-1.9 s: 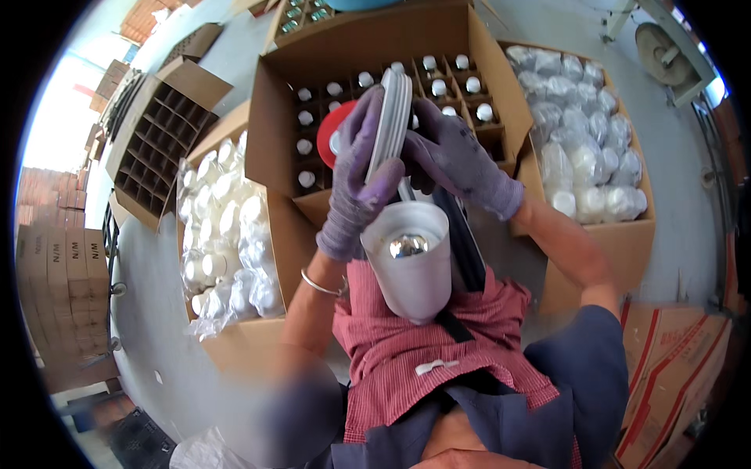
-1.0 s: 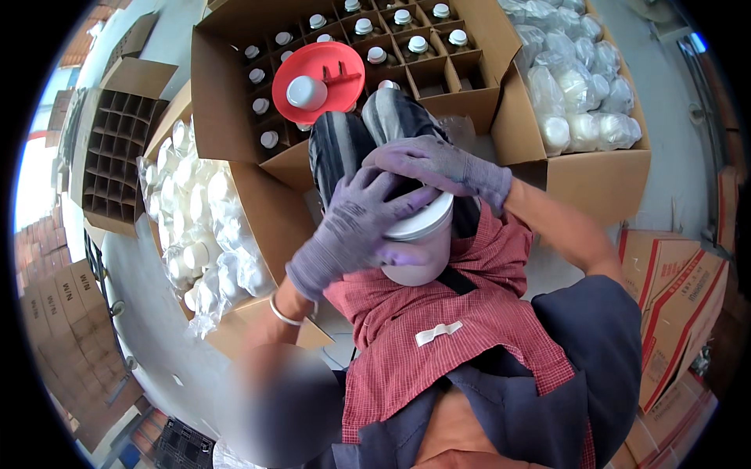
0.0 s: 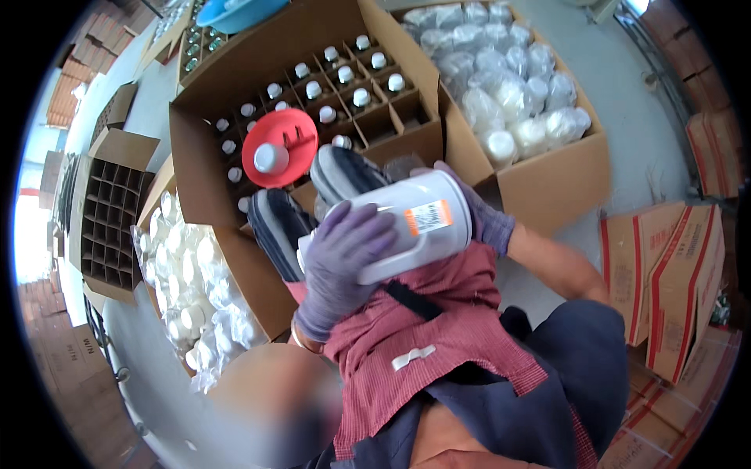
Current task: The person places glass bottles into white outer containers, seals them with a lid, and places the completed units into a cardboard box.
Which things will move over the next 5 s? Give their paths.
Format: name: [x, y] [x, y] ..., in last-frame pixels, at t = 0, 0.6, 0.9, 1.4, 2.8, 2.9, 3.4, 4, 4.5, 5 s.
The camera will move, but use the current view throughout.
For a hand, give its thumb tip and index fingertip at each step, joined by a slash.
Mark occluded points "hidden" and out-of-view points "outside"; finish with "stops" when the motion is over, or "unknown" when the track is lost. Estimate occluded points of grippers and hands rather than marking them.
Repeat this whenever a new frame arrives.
grey-white thermos shell with handle: [405, 231] [383, 225] [366, 210] [252, 214] [246, 234] [238, 226] [242, 269] [213, 243] [202, 225] [362, 273]
grey-white base lid with black center: [460, 209] [437, 194] [416, 178] [280, 171] [284, 200] [277, 186] [215, 232] [180, 242] [145, 253] hidden
grey-white thermos cup: [271, 158] [271, 158] [271, 158] [271, 158] [271, 158] [271, 158] [271, 158] [245, 161] [275, 194] [323, 212]
red two-pronged wrench: [299, 141] [299, 141] [299, 141] hidden [274, 155] [282, 152] [289, 140] stops
left hand: [385, 258]/[392, 229] [328, 204]/[335, 196] [313, 198]/[323, 185] [202, 244]/[211, 227] [202, 257]/[208, 245] [196, 258]/[201, 247] [230, 309]/[213, 284] [252, 270]/[245, 258] [252, 264]/[252, 247] [316, 279]/[314, 272]
right hand: [437, 171]/[409, 175] [414, 184]/[381, 159] [404, 126]/[374, 126] [268, 138]/[250, 123] [260, 178]/[276, 189] [270, 158]/[281, 176] [289, 140]/[288, 130] [262, 145]/[247, 118] [305, 190]/[276, 173] [316, 192]/[314, 182]

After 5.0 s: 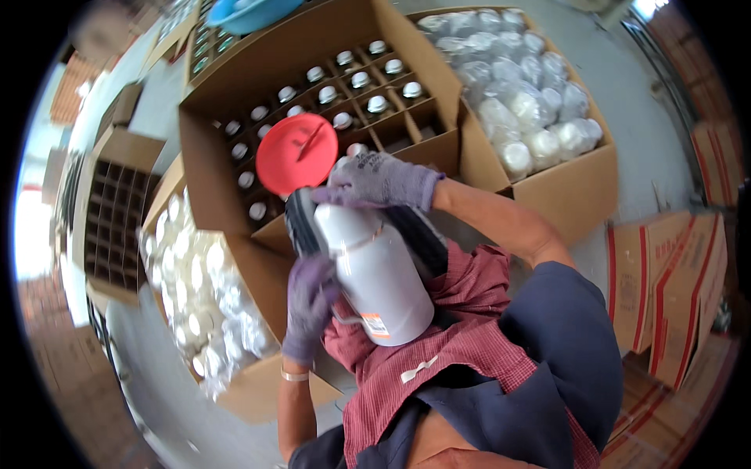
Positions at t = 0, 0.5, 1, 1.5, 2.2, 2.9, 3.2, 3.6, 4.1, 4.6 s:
grey-white thermos shell with handle: [383, 285] [389, 280] [384, 265] [384, 282] [388, 293] [388, 293] [388, 293] [388, 293] [388, 293] [359, 305]
grey-white thermos cup: [345, 223] [335, 239] [327, 226] [330, 235] [350, 237] [350, 237] [350, 237] [350, 237] [350, 237] [301, 275]
clear plastic bag: hidden [560, 118] [556, 124] [549, 65] [298, 90] [286, 207] [281, 242] [299, 234] [400, 274] [359, 289]
left hand: [335, 290]/[334, 284] [309, 258]/[293, 226] [319, 237]/[293, 216] [304, 248]/[290, 221] [269, 145]/[276, 135] [297, 243]/[302, 228] [319, 279]/[313, 262] [317, 272]/[312, 257] [350, 349]/[361, 346] [339, 326]/[339, 318]
right hand: [336, 202]/[334, 191] [560, 103]/[559, 108] [550, 101]/[554, 105] [508, 87]/[510, 66] [320, 152]/[288, 106] [353, 132]/[356, 125] [394, 186]/[399, 149] [338, 171]/[336, 166] [453, 313]/[456, 301] [451, 305]/[435, 289]

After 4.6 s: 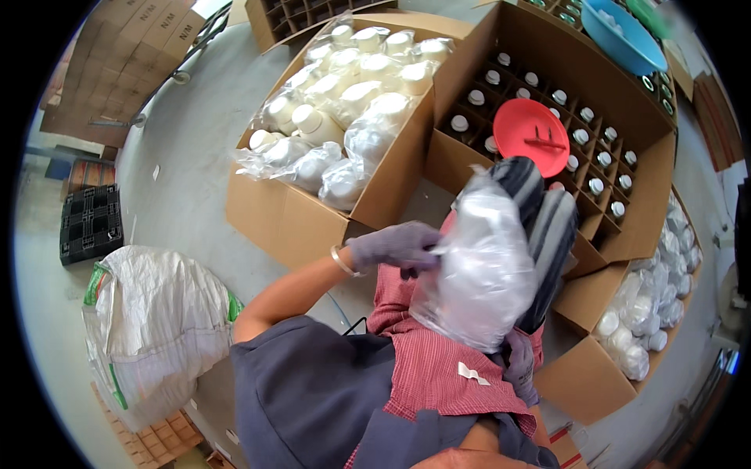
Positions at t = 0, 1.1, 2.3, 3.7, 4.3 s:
grey-white thermos shell with handle: [483, 279] [298, 144] [292, 147] [298, 171] hidden
clear plastic bag: [476, 265] [285, 154] [282, 162] [301, 174] hidden
left hand: [439, 267]/[438, 261] [290, 136]/[274, 130] [306, 142]/[302, 139] [302, 163]/[301, 152] [307, 128]/[306, 129]
right hand: [498, 347]/[508, 328] [390, 177]/[382, 144] [388, 180]/[382, 143] [385, 185]/[377, 147] unknown

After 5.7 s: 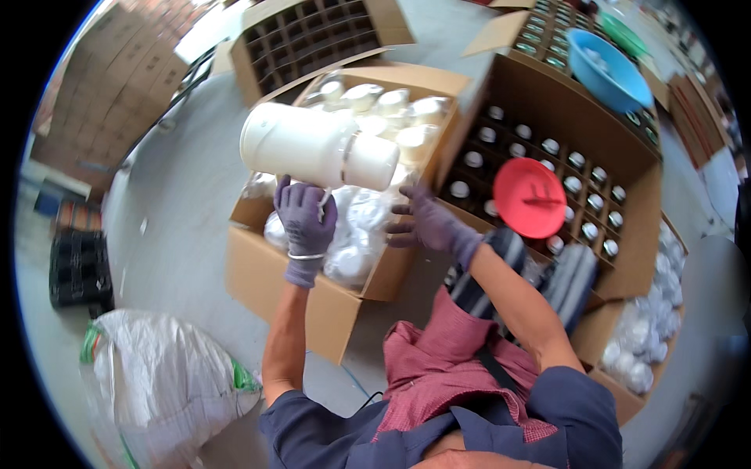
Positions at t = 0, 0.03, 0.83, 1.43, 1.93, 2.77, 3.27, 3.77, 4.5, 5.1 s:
cream thermos shell with handle: [299, 144] [322, 141] [528, 259] [547, 351] [537, 350] [527, 334] [527, 334] [527, 334] [527, 334] [513, 346]
cream base lid with black center: [250, 137] [265, 128] [552, 195] [552, 320] [550, 311] [591, 232] [593, 269] [580, 246] stops
cream thermos cup: [372, 162] [395, 167] [557, 206] [551, 216] stops
silver glass bottle liner: hidden hidden hidden [620, 253] [620, 253] [620, 253] [620, 253] [610, 264] [625, 244] [525, 295]
left hand: [338, 191]/[333, 192] [348, 198]/[344, 199] [484, 307]/[492, 291] [558, 306]/[566, 295] [546, 284]/[555, 277] [603, 210]/[607, 236] [580, 274]/[600, 271] [581, 266]/[590, 252] [604, 208]/[606, 202] [512, 294]/[517, 266]
right hand: [423, 190]/[407, 189] [447, 170]/[413, 187] [546, 214]/[566, 194] [576, 348]/[581, 333] [573, 358]/[580, 329] [593, 256]/[628, 228] [601, 252]/[590, 249] [603, 254]/[605, 249] [637, 275]/[649, 268] [527, 402]/[551, 371]

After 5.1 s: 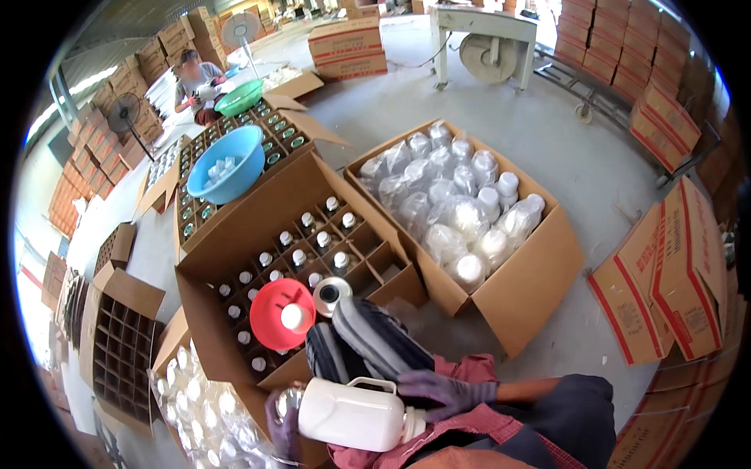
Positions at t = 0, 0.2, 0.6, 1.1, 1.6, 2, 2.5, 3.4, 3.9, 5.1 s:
cream thermos shell with handle: [354, 415] [345, 423] [324, 405] [313, 387] [328, 383] [362, 392] [361, 393] [366, 398] [370, 398] [409, 398]
cream base lid with black center: [332, 294] [332, 294] [332, 294] [332, 294] [332, 294] [342, 291] [302, 291] [335, 378] [329, 373] [432, 366]
silver glass bottle liner: [291, 405] [303, 397] [326, 384] [317, 356] [301, 361] [324, 372] [352, 382] hidden hidden hidden
left hand: [296, 408]/[289, 386] [340, 438]/[327, 420] [347, 407]/[329, 387] [347, 401]/[329, 386] [317, 364]/[312, 353] [372, 371]/[361, 370] [287, 297]/[303, 281] [340, 402]/[341, 370] [333, 392]/[336, 370] [379, 410]/[380, 394]
right hand: [423, 417]/[401, 387] [408, 438]/[363, 374] [332, 432]/[274, 372] [304, 406]/[272, 335] [397, 393]/[381, 375] [349, 293]/[336, 281] [314, 304]/[305, 270] [448, 221]/[440, 188] [303, 375]/[312, 364] [416, 369]/[402, 343]

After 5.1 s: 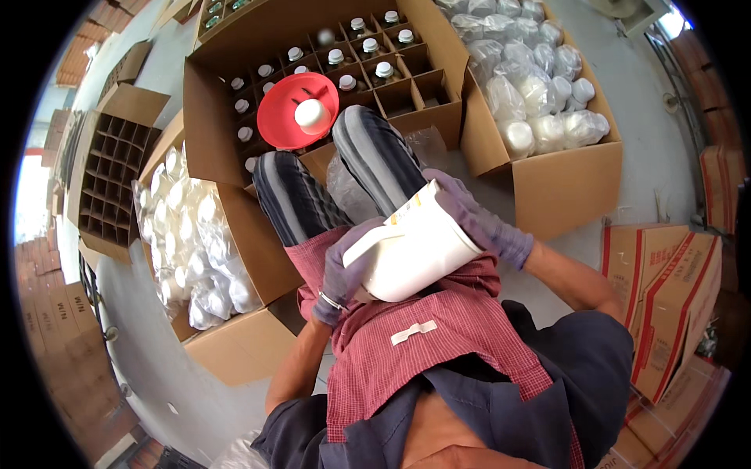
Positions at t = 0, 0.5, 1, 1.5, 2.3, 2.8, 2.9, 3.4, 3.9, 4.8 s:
red two-pronged wrench: [311, 97] [311, 97] [311, 97] [311, 97] [311, 97] [311, 97] [311, 97] [311, 97] [306, 116] [332, 191]
cream thermos shell with handle: [415, 244] [401, 211] [393, 191] [374, 192] [279, 214] [206, 186] [198, 166] [197, 173] [283, 247] [281, 231]
cream base lid with black center: [459, 216] [449, 183] [451, 153] [414, 132] [288, 174] [157, 158] [149, 151] [144, 138] [284, 220] [300, 199]
cream thermos cup: [311, 116] [311, 116] [311, 116] [311, 116] [311, 116] [274, 109] [280, 117] [257, 205] hidden hidden
left hand: [376, 248]/[382, 229] [360, 227]/[365, 204] [334, 182]/[349, 175] [323, 162]/[342, 158] [213, 236]/[226, 225] [240, 220]/[227, 213] [237, 193]/[222, 186] [239, 223]/[222, 214] [235, 258]/[242, 251] [267, 205]/[280, 201]
right hand: [442, 210]/[430, 175] [442, 175]/[410, 157] [440, 141]/[428, 104] [448, 185]/[391, 102] [274, 116]/[260, 108] [296, 130]/[267, 92] [304, 140]/[268, 109] [268, 186]/[263, 170] [307, 119]/[311, 111] [316, 184]/[300, 182]

